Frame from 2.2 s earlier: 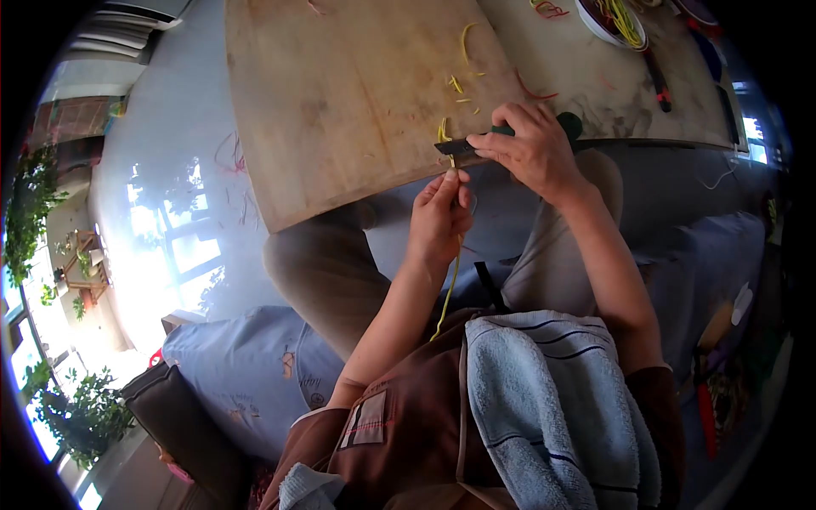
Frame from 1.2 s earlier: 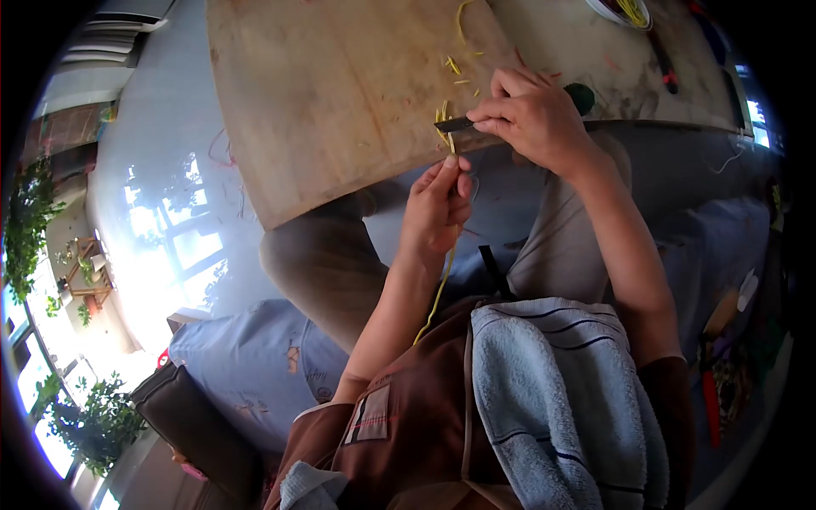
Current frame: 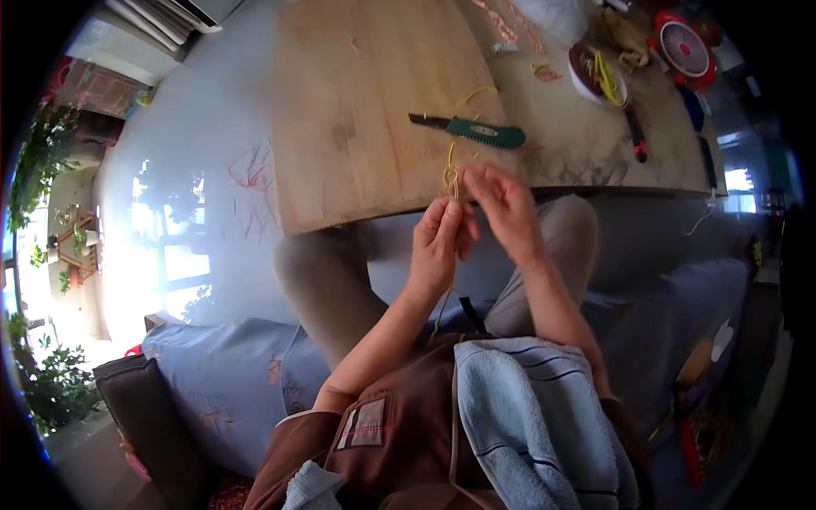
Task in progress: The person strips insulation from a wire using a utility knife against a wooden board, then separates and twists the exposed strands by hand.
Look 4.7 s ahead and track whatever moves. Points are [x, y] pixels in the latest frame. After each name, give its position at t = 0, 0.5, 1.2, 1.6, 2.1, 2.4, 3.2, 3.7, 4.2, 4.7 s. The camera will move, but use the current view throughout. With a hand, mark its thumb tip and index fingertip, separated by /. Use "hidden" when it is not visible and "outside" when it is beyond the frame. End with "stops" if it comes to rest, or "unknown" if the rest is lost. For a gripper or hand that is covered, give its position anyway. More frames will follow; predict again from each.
yellow insulated wire: [455, 249] [467, 243] [510, 317] [516, 320] [507, 307] [495, 310] [480, 335] [503, 333] [510, 335] [513, 337]
left hand: [451, 202]/[468, 208] [411, 249]/[412, 215] [441, 325]/[461, 303] [463, 339]/[486, 313] [453, 318]/[467, 298] [453, 325]/[467, 312] [458, 350]/[463, 337] [478, 342]/[480, 332] [474, 326]/[472, 317] [489, 354]/[483, 343]
right hand: [466, 181]/[461, 179] [474, 252]/[468, 242] [511, 314]/[517, 308] [518, 308]/[521, 307] [507, 309]/[509, 299] [492, 311]/[483, 303] [483, 334]/[469, 343] [509, 332]/[499, 339] [518, 339]/[521, 332] [520, 332]/[514, 329]

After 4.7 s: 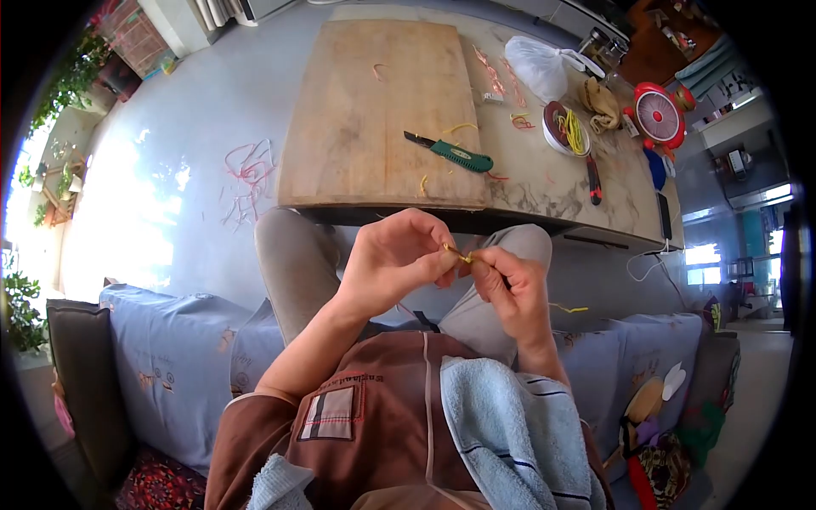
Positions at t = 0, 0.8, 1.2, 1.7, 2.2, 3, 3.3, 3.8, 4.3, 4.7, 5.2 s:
green utility knife: [453, 153] [453, 153] [453, 153] [444, 148] [456, 166] [451, 212] [450, 211] [452, 187] [445, 149] stops
yellow insulated wire: [469, 260] [468, 256] [441, 223] [385, 246] [417, 209] [409, 258] [410, 259] [405, 256] [406, 137] [429, 199] [443, 225]
left hand: [451, 256]/[446, 246] [434, 215]/[439, 211] [443, 228]/[450, 218] [393, 188]/[403, 195] [420, 207]/[425, 221] [420, 203]/[428, 212] [420, 202]/[427, 211] [415, 203]/[423, 210] [400, 142]/[409, 136] [404, 186]/[414, 183] [413, 206]/[431, 215]
right hand: [474, 268]/[470, 269] [470, 266]/[474, 258] [449, 230]/[452, 228] [461, 163]/[464, 145] [466, 184]/[464, 163] [455, 226]/[453, 206] [452, 225]/[452, 206] [458, 199]/[459, 183] [421, 161]/[420, 149] [437, 219]/[425, 213] [451, 233]/[444, 236]

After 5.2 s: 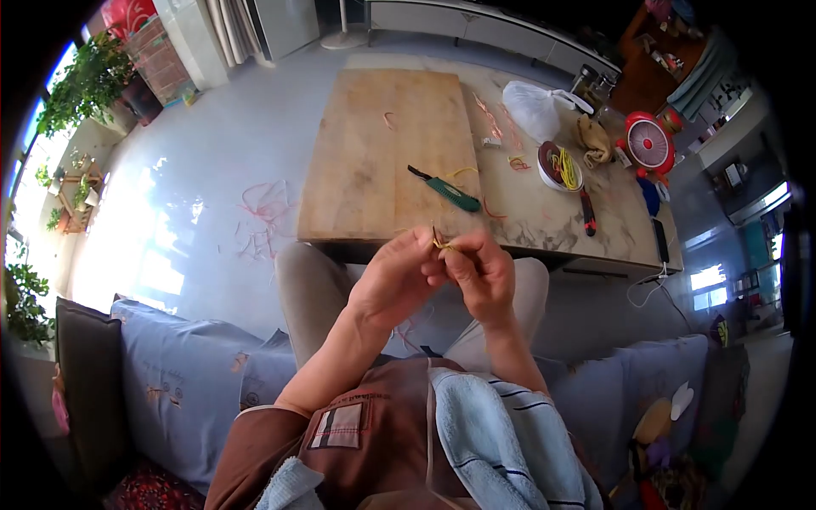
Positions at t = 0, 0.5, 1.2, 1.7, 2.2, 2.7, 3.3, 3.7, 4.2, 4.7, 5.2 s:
yellow insulated wire: [444, 246] [438, 240] [453, 247] [459, 239] [455, 234] [458, 252] [459, 252] [462, 249] [467, 252] [468, 244] [459, 253]
left hand: [419, 230]/[433, 238] [419, 242]/[435, 252] [446, 259]/[447, 255] [461, 249]/[466, 256] [453, 302]/[456, 305] [457, 245]/[455, 218] [452, 227]/[454, 221] [439, 222]/[441, 213] [440, 214]/[449, 216] [433, 219]/[434, 213] [425, 210]/[426, 203]
right hand: [450, 252]/[445, 255] [450, 241]/[447, 225] [464, 228]/[462, 234] [465, 233]/[467, 231] [536, 195]/[525, 198] [496, 217]/[491, 225] [465, 258]/[463, 259] [469, 258]/[465, 257] [475, 257]/[467, 260] [476, 256]/[480, 248] [465, 253]/[454, 257]

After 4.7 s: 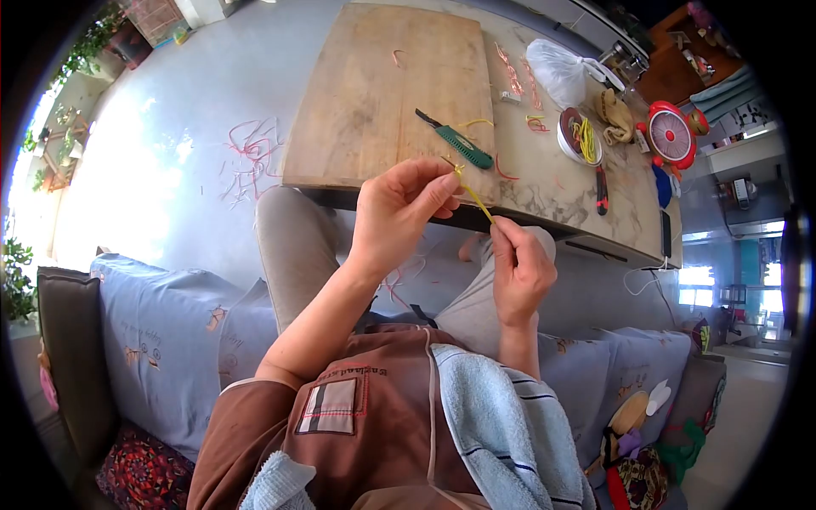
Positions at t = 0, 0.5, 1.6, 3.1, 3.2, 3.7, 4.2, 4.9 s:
green utility knife: [459, 143] [459, 143] [455, 139] [471, 203] [476, 206] [478, 204] [472, 201] [469, 144]
yellow insulated wire: [488, 215] [474, 222] [437, 203] [442, 196] [442, 195] [442, 196] [441, 194] [445, 173]
left hand: [451, 180]/[452, 172] [439, 165]/[442, 158] [435, 207]/[441, 216] [442, 199]/[449, 203] [442, 200]/[448, 203] [442, 201]/[448, 204] [441, 199]/[449, 202] [442, 180]/[448, 178]
right hand: [494, 230]/[501, 221] [481, 224]/[467, 226] [463, 154]/[470, 137] [477, 218]/[477, 199] [483, 220]/[482, 201] [487, 215]/[484, 198] [480, 215]/[478, 197] [472, 153]/[468, 148]

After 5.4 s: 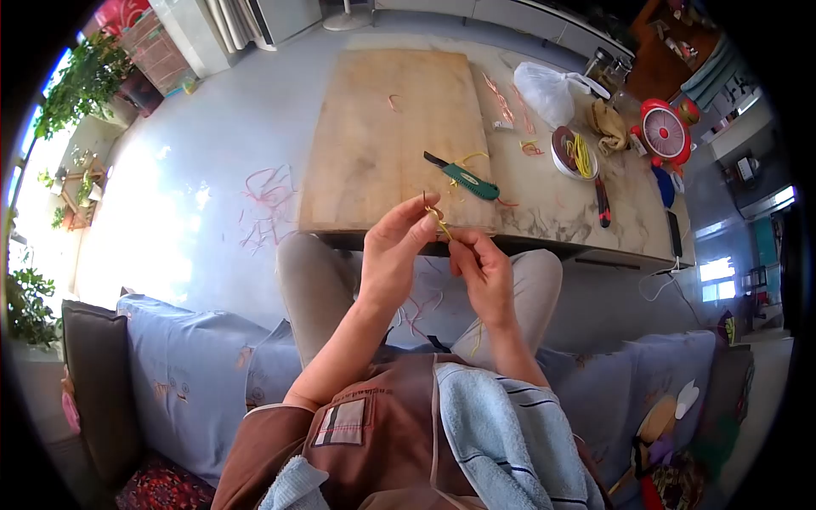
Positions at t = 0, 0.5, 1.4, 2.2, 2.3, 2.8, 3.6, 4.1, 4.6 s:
yellow insulated wire: [449, 236] [458, 265] [459, 227] [473, 245] [469, 246] [442, 249] [420, 249] [425, 215] [442, 243]
left hand: [426, 218]/[432, 200] [436, 235]/[445, 238] [349, 217]/[354, 220] [454, 243]/[461, 227] [451, 240]/[461, 230] [429, 229]/[440, 227] [418, 224]/[429, 221] [432, 237]/[424, 224] [431, 229]/[440, 235]
right hand: [453, 245]/[447, 239] [464, 271]/[451, 276] [630, 228]/[609, 227] [630, 247]/[618, 238] [622, 247]/[607, 240] [575, 284]/[563, 279] [525, 327]/[511, 314] [453, 324]/[448, 306] [454, 297]/[462, 276]

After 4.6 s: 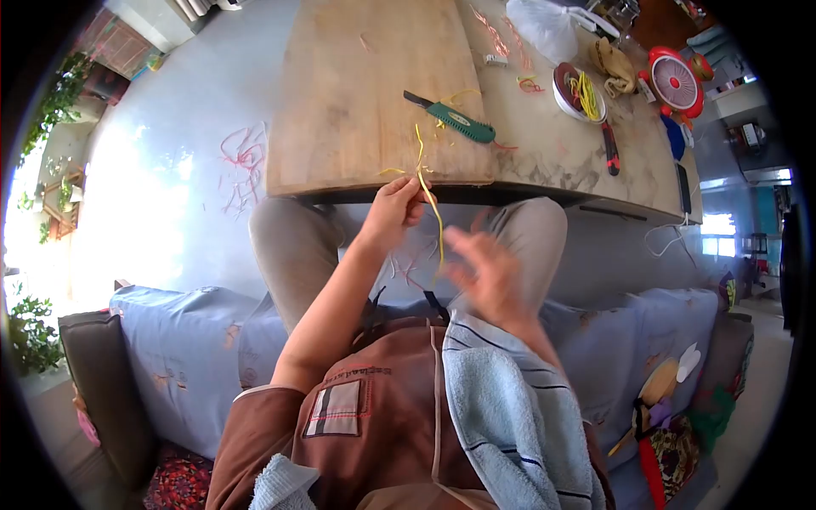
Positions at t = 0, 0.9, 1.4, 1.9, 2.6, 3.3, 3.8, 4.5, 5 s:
green utility knife: [454, 120] [473, 154] [469, 183] [474, 179] [474, 171] [478, 175] [472, 169] [474, 171] [483, 149]
yellow insulated wire: [430, 196] [425, 193] [436, 197] [441, 199] [448, 199] [450, 200] [449, 199] [446, 199] [453, 206]
left hand: [416, 181]/[427, 186] [421, 187]/[432, 188] [431, 191]/[438, 190] [436, 186]/[446, 188] [441, 187]/[450, 185] [442, 185]/[452, 185] [440, 184]/[450, 185] [436, 181]/[448, 185] [442, 183]/[451, 183]
right hand: [445, 266]/[454, 241] [475, 172]/[477, 144] [474, 198]/[462, 178] [476, 192]/[468, 174] [477, 187]/[469, 169] [479, 188]/[473, 174] [474, 182]/[467, 166] [478, 184]/[468, 168] [487, 162]/[481, 144]

